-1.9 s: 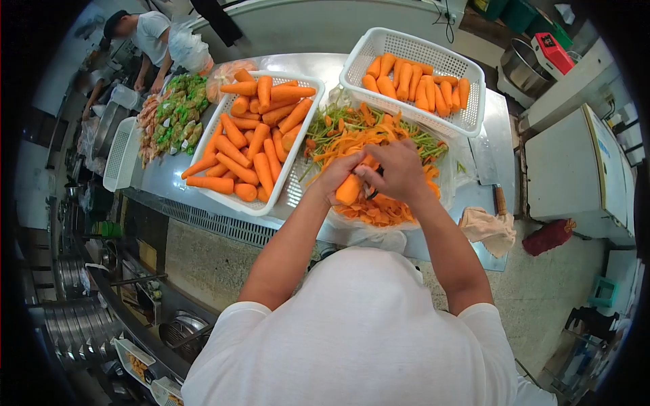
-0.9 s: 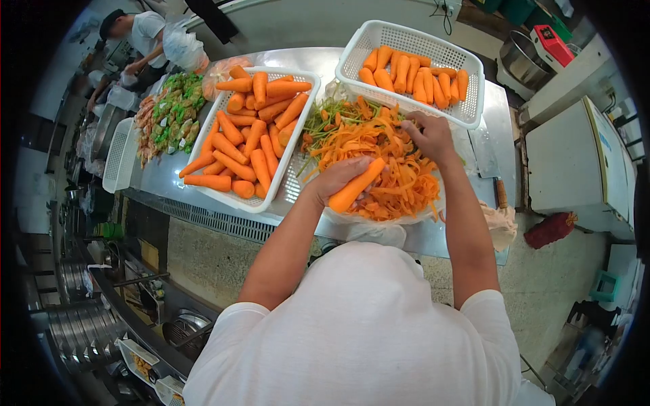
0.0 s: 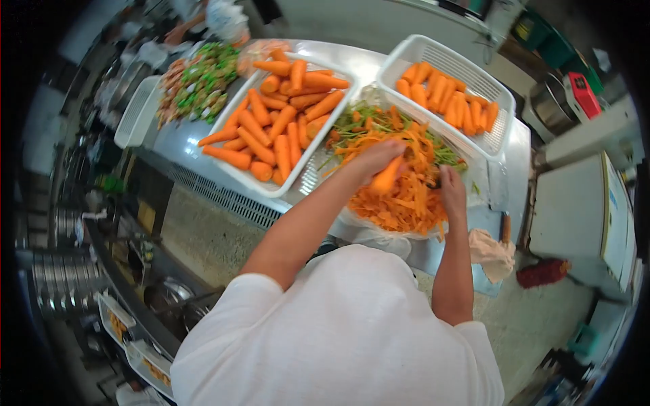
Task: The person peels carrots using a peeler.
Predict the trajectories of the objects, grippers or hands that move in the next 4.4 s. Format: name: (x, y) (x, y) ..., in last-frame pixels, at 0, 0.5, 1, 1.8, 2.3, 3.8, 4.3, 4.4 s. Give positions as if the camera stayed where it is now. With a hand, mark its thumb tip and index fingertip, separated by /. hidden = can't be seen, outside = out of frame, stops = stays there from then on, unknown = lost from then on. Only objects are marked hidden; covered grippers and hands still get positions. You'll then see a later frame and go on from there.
black vegetable peeler: (437, 180) (458, 188) (452, 182) (424, 174) (418, 168) stops
orange carrot: (388, 173) (418, 79) stops
orange carrot: (227, 156) (227, 156) (236, 154) (395, 198) (388, 191) stops
left hand: (404, 147)/(407, 149) (294, 126)/(298, 118) (250, 161)/(244, 142) (405, 172)/(404, 177) (399, 166)/(397, 168) (393, 164)/(398, 171) (390, 161)/(396, 172) (389, 156)/(395, 165)
right hand: (442, 166)/(440, 168) (452, 195)/(457, 189) (451, 191)/(459, 183) (432, 157)/(433, 175) (421, 149)/(428, 168) (419, 145)/(426, 161) stops

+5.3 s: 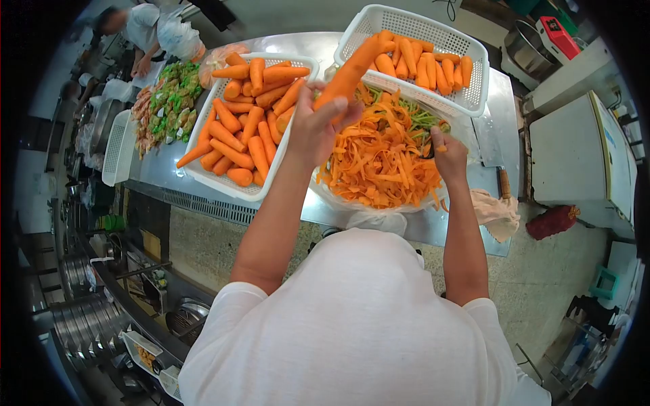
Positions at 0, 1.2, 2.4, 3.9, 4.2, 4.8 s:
black vegetable peeler: (430, 147) (367, 170) (398, 126) (367, 178) (410, 115) (379, 159)
orange carrot: (347, 77) (363, 142) (360, 155) stops
left hand: (341, 99)/(331, 81) (357, 124)/(374, 132) (357, 135)/(375, 136) (357, 131)/(375, 142) (356, 136)/(372, 147) (355, 131)/(371, 139)
right hand: (434, 127)/(439, 149) (358, 148)/(383, 144) (386, 113)/(408, 117) (354, 149)/(378, 146) (400, 102)/(420, 111) (362, 139)/(384, 137)

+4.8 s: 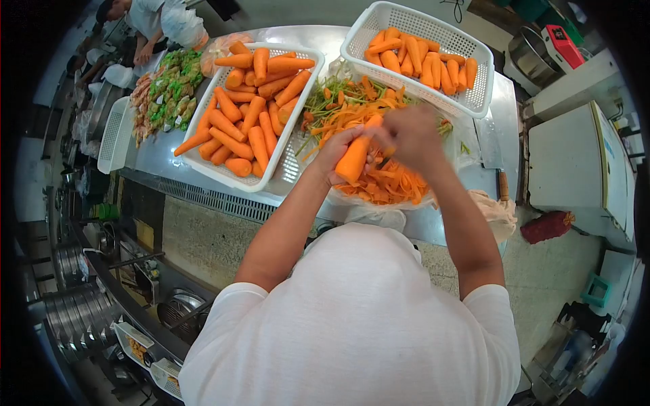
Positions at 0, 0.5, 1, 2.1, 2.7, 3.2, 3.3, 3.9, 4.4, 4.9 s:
black vegetable peeler: (384, 154) (369, 173) (406, 130) (422, 144) (451, 160) (424, 154) (411, 151) (402, 159) (389, 148) (398, 137)
orange carrot: (359, 149) (357, 153) (351, 152) (377, 132) (423, 66) stops
orange carrot: (193, 141) (193, 141) (193, 141) (193, 141) (185, 146) (213, 122) (258, 135) (374, 170) (358, 170) (365, 160)
left hand: (359, 125)/(375, 134) (361, 128)/(379, 132) (353, 124)/(374, 131) (388, 109)/(394, 115) (220, 125)/(204, 118) (222, 120)/(217, 116) (272, 119)/(270, 115) (384, 149)/(387, 152) (371, 149)/(373, 153) (371, 138)/(377, 141)
right hand: (367, 133)/(389, 132) (353, 150)/(380, 146) (400, 111)/(421, 124) (421, 130)/(431, 142) (444, 166)/(450, 161) (426, 161)/(430, 146) (418, 157)/(420, 147) (404, 137)/(414, 153) (384, 129)/(399, 144) (395, 118)/(405, 134)

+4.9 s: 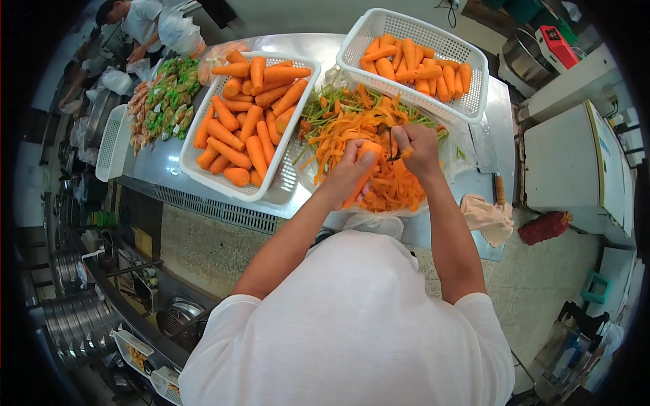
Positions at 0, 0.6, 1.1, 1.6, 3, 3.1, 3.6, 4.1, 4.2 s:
black vegetable peeler: (394, 145) (387, 152) (386, 149) (403, 143) (371, 176) (373, 170) (381, 160) (384, 149) (404, 121)
orange carrot: (363, 170) (364, 168) (362, 172) (360, 176) (359, 150) (363, 152) (362, 159) stops
left hand: (368, 147)/(374, 150) (369, 144)/(374, 150) (365, 144)/(372, 154) (362, 142)/(376, 161) (360, 128)/(380, 136) (360, 129)/(376, 138) (362, 130)/(378, 134) (361, 130)/(379, 137) (364, 135)/(381, 143)
right hand: (391, 126)/(402, 142) (389, 129)/(398, 144) (387, 130)/(396, 143) (404, 128)/(409, 141) (360, 154)/(380, 154) (363, 150)/(381, 149) (370, 139)/(391, 142) (374, 134)/(393, 134) (396, 112)/(412, 121)

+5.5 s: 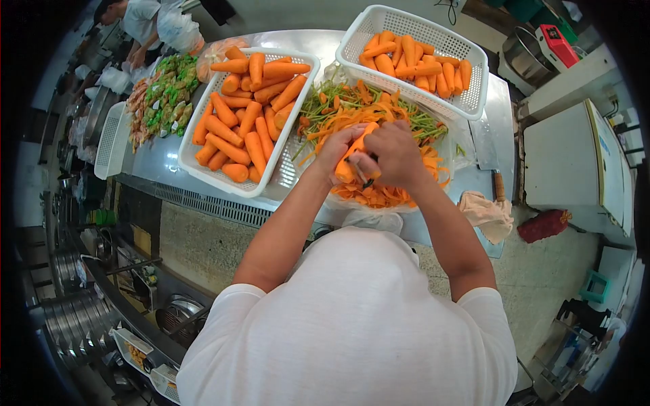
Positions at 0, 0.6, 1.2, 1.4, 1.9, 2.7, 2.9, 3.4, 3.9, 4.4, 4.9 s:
black vegetable peeler: (365, 178) (370, 169) (377, 162) (412, 120) (392, 148) (387, 162) (360, 187) (422, 124) (373, 187) (360, 178) (423, 119)
orange carrot: (354, 153) (354, 159) (354, 159) (357, 157) (357, 159) (352, 151) (355, 152) (350, 163) (354, 158) (363, 142) (359, 166)
left hand: (359, 122)/(373, 123) (362, 128)/(373, 123) (361, 128)/(374, 124) (364, 136)/(377, 131) (365, 138)/(380, 134) (356, 127)/(374, 129) (362, 126)/(379, 130) (355, 138)/(375, 142) (359, 134)/(382, 137) (362, 128)/(382, 133) (366, 141)/(385, 153)
right hand: (356, 153)/(374, 154) (362, 147)/(379, 144) (367, 140)/(384, 140) (407, 106)/(417, 118) (382, 128)/(396, 135) (379, 140)/(395, 150) (354, 164)/(372, 166) (417, 109)/(426, 123) (364, 159)/(384, 163) (352, 161)/(370, 156) (416, 108)/(426, 118)

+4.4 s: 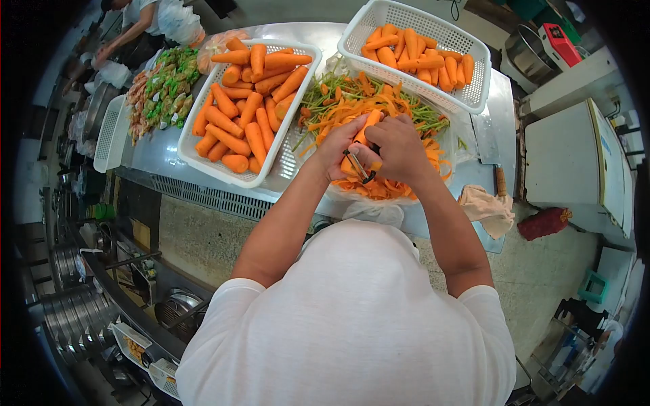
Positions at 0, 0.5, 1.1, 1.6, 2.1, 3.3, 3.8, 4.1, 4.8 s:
black vegetable peeler: (362, 167) (425, 111) (442, 137) (440, 144) (414, 147) (395, 130) (396, 127) (391, 132) (403, 123)
orange carrot: (365, 134) (360, 158) (412, 51) (406, 40) stops
orange carrot: (256, 143) (256, 143) (256, 143) (254, 139) (262, 131) (368, 151) stops
left hand: (364, 117)/(384, 124) (368, 130)/(387, 143) (380, 68)/(378, 57) (257, 136)/(242, 119) (261, 128)/(263, 113) (381, 130)/(380, 130) (377, 127)/(378, 128) (371, 125)/(379, 129) (374, 125)/(378, 122)
right hand: (354, 150)/(372, 146) (418, 100)/(428, 110) (433, 138)/(438, 135) (436, 155)/(440, 144) (414, 155)/(416, 144) (398, 112)/(407, 125) (398, 107)/(408, 123) (395, 112)/(405, 124) (402, 106)/(410, 121)

